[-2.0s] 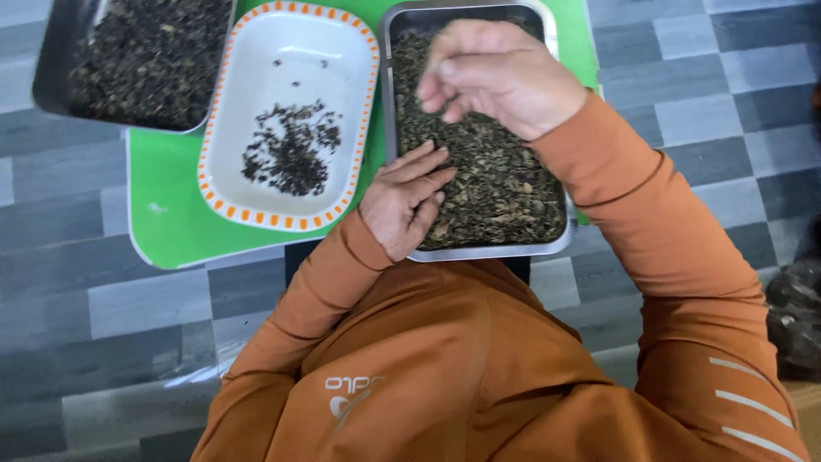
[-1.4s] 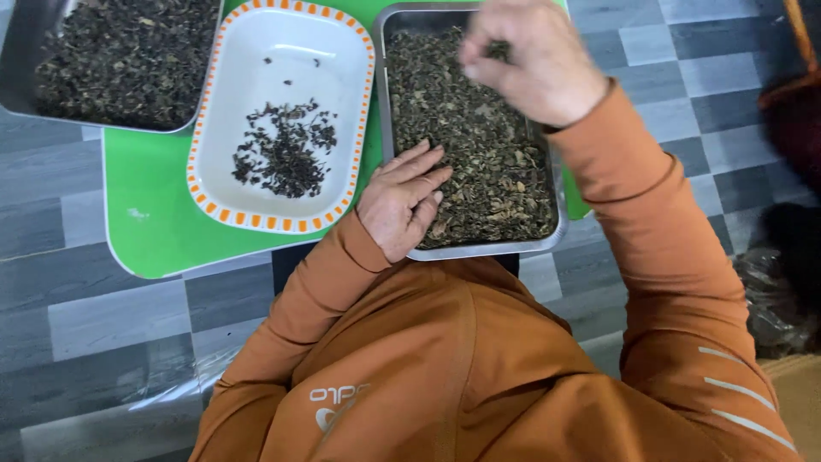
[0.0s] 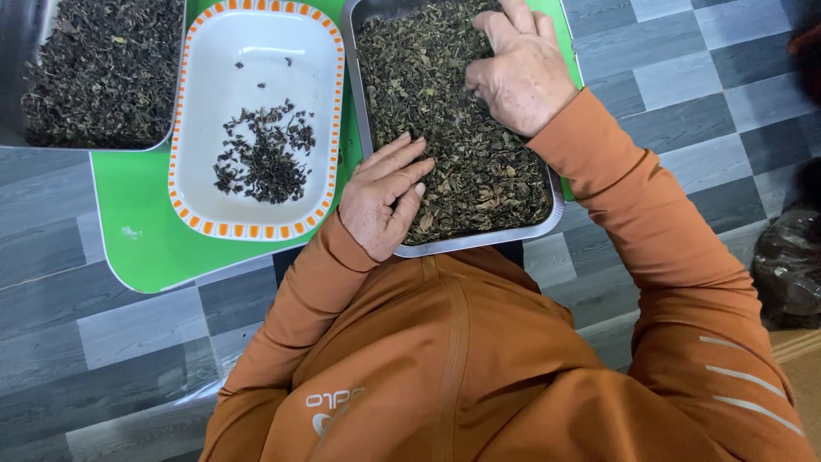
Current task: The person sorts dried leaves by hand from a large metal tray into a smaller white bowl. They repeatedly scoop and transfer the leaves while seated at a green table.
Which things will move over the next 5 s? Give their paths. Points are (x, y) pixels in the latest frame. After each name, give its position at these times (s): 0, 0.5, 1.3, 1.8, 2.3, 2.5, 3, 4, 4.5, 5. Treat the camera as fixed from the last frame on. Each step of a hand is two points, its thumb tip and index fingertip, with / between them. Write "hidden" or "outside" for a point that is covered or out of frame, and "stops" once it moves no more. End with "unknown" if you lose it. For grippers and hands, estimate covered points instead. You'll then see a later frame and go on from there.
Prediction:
right hand: (482, 89)/(475, 83) (476, 87)/(474, 85) (468, 90)/(469, 84) (372, 73)/(379, 67) (392, 62)/(394, 69) (501, 88)/(500, 89) (487, 99)/(484, 91) (504, 102)/(492, 96) (492, 64)/(489, 64) (491, 75)/(462, 82)

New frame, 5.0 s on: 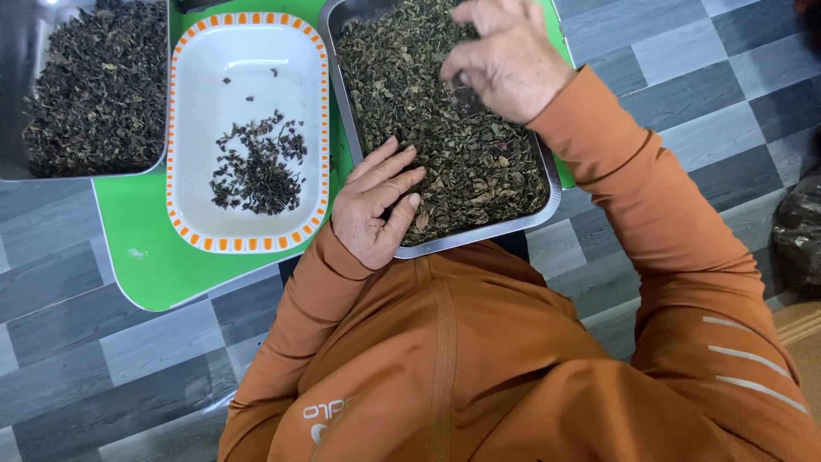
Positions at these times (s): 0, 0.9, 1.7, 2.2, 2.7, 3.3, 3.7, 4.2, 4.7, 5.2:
left hand: (415, 202)/(423, 174) (414, 204)/(422, 176) (409, 203)/(416, 177) (413, 207)/(421, 180) (418, 207)/(425, 183) (416, 215)/(430, 196) (449, 298)/(478, 298) outside (477, 368)/(519, 350) (422, 194)/(428, 178)
right hand: (476, 71)/(447, 81) (451, 89)/(458, 83) (250, 105)/(259, 107) (323, 53)/(322, 52) (502, 91)/(470, 112) (505, 88)/(476, 92) (500, 92)/(478, 103) (499, 86)/(470, 98) (511, 56)/(483, 54) (512, 96)/(490, 92)

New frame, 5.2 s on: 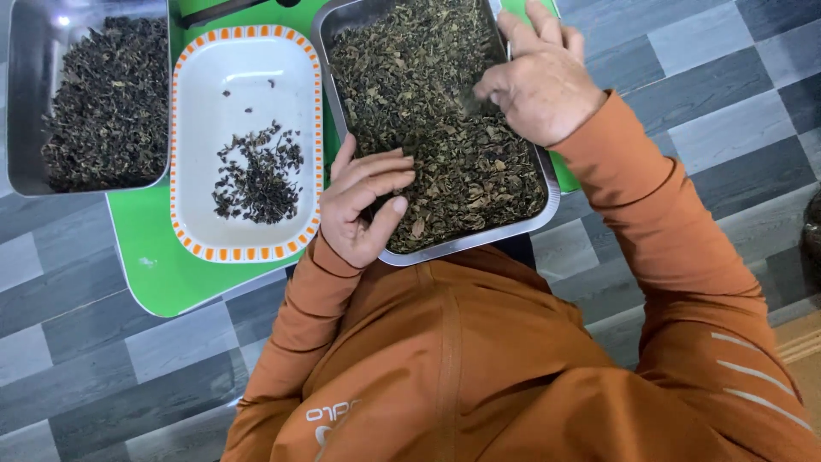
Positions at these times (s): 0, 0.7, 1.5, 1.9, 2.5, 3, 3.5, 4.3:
right hand: (504, 97)/(481, 93) (511, 54)/(474, 65) (496, 38)/(470, 46) (464, 39)/(442, 40) (453, 57)/(449, 52) (454, 61)/(454, 54) (456, 51)/(450, 51) (462, 49)/(455, 43)

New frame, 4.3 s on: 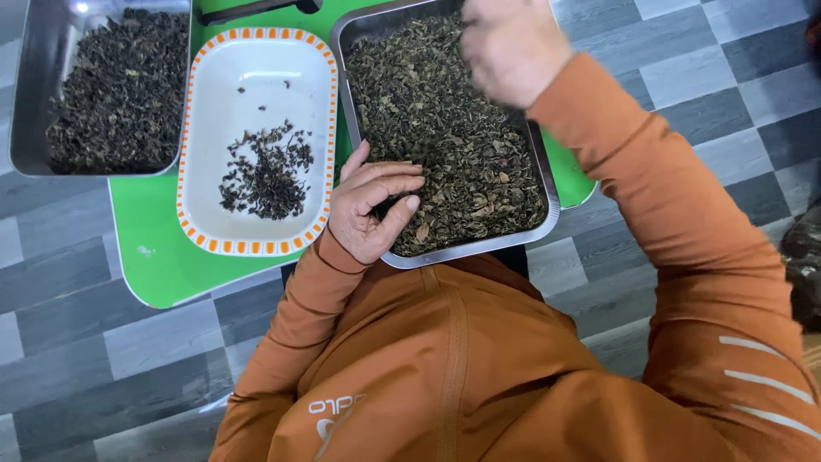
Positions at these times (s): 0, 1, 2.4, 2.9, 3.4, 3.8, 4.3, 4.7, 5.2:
left hand: (418, 203)/(422, 190) (413, 202)/(419, 190) (412, 196)/(422, 187) (430, 192)/(442, 160) (481, 139)/(466, 85) (449, 124)/(438, 70) (428, 95)/(433, 85) (436, 81)/(450, 76) (446, 77)/(445, 74)
right hand: (477, 59)/(470, 53) (470, 81)/(472, 74) (466, 112)/(465, 76) (519, 107)/(512, 99) (545, 88)/(525, 87) (545, 92)/(523, 94) stops

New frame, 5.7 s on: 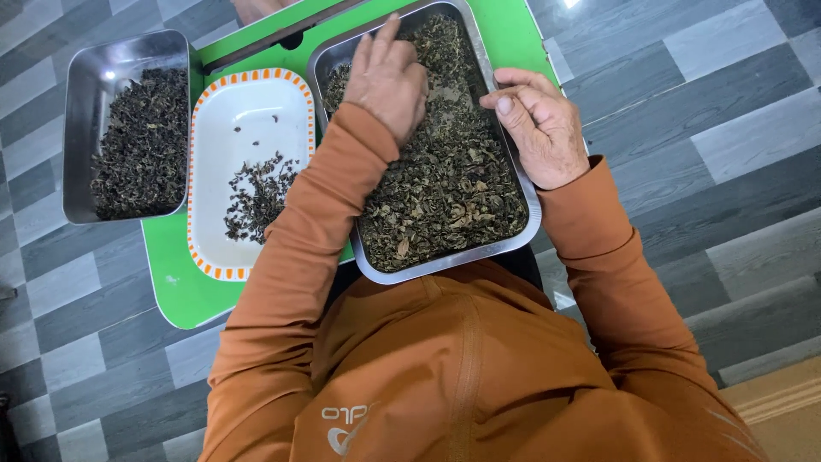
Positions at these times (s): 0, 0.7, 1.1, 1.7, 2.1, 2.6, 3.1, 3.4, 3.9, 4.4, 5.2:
small dried leaf piece: hidden (369, 124) (387, 140) (339, 165) (231, 187) hidden hidden hidden hidden hidden hidden
left hand: (415, 88)/(412, 85) (363, 136)/(369, 132) (380, 148)/(390, 142) (328, 173)/(340, 166) (219, 192)/(220, 188) (315, 203)/(320, 199) (332, 210)/(340, 206) (353, 214)/(356, 204) (352, 222)/(351, 214) (374, 218)/(371, 210) (378, 219)/(379, 211)
right hand: (497, 104)/(485, 106) (439, 92)/(437, 87) (437, 91)/(438, 91) (419, 93)/(426, 86) (450, 70)/(453, 72) (424, 86)/(427, 88) (409, 92)/(411, 84) (394, 65)/(396, 72) (205, 162)/(214, 157) (336, 69)/(339, 66) (468, 68)/(442, 79)

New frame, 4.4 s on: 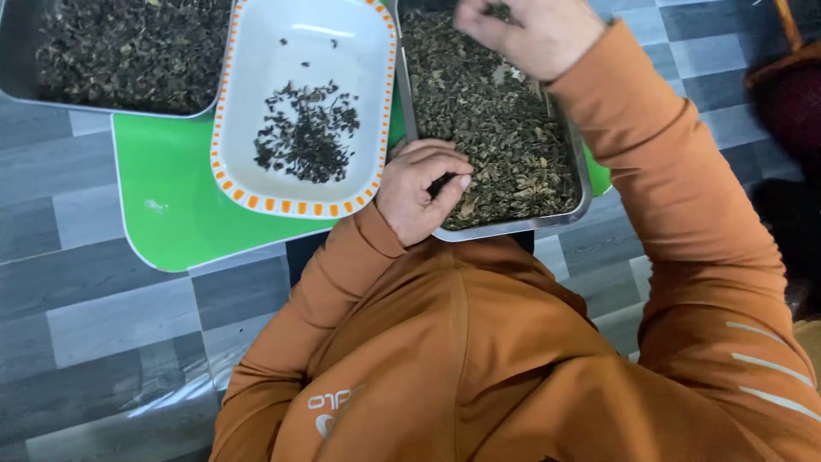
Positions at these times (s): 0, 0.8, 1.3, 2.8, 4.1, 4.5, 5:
right hand: (467, 22)/(465, 21) (545, 65)/(520, 69) (516, 80)/(508, 77) (506, 54)/(504, 52) (555, 71)/(538, 56) (550, 71)/(527, 70) (540, 81)/(497, 77)

